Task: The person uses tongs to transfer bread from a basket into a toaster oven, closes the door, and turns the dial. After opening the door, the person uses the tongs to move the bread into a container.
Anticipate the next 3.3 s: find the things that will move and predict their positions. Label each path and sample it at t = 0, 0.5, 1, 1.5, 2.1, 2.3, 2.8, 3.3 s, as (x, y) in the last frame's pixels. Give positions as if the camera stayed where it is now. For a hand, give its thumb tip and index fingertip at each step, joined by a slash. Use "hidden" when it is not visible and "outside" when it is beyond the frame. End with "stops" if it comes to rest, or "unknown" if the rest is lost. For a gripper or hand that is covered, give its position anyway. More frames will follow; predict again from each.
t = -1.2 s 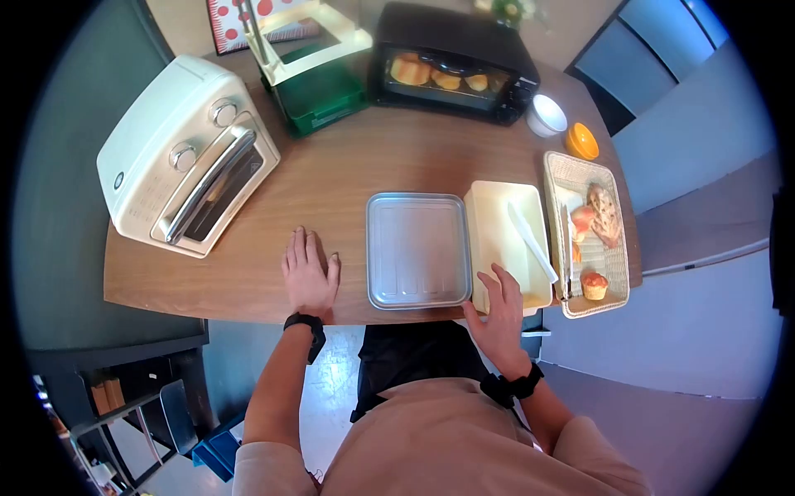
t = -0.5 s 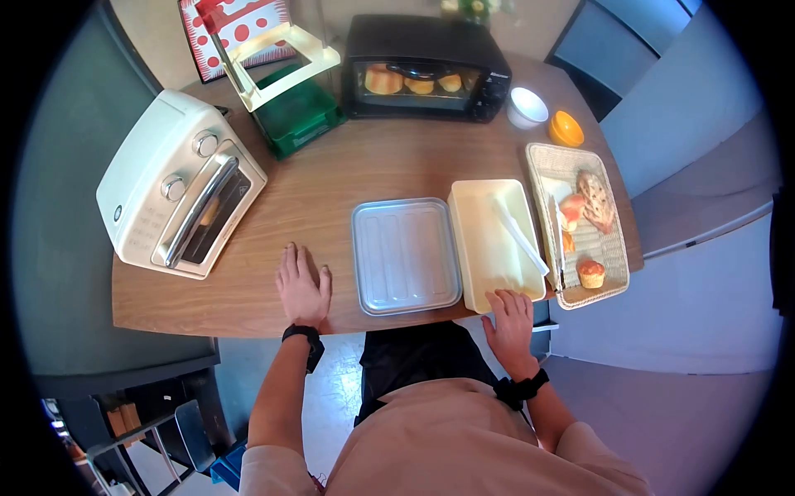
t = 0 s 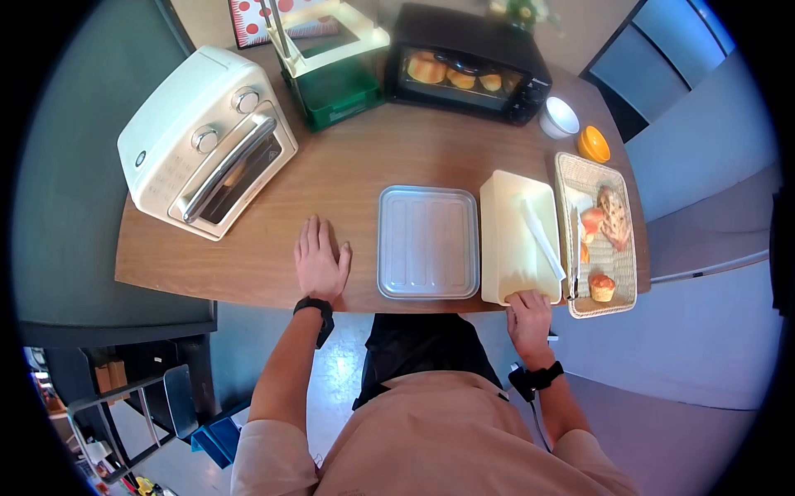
cream rectangular plastic container: (519, 238) (495, 238) (503, 228) stops
white tongs: (556, 252) (547, 265) (539, 247) (535, 244) (530, 254) (521, 254) (516, 255) (508, 253)
right hand: (509, 304)/(509, 301) (488, 310)/(488, 304) (486, 295)/(486, 282) (535, 256)/(553, 251) (548, 265)/(563, 249) (537, 265)/(545, 254) (504, 312)/(528, 279) (503, 303)/(513, 289)

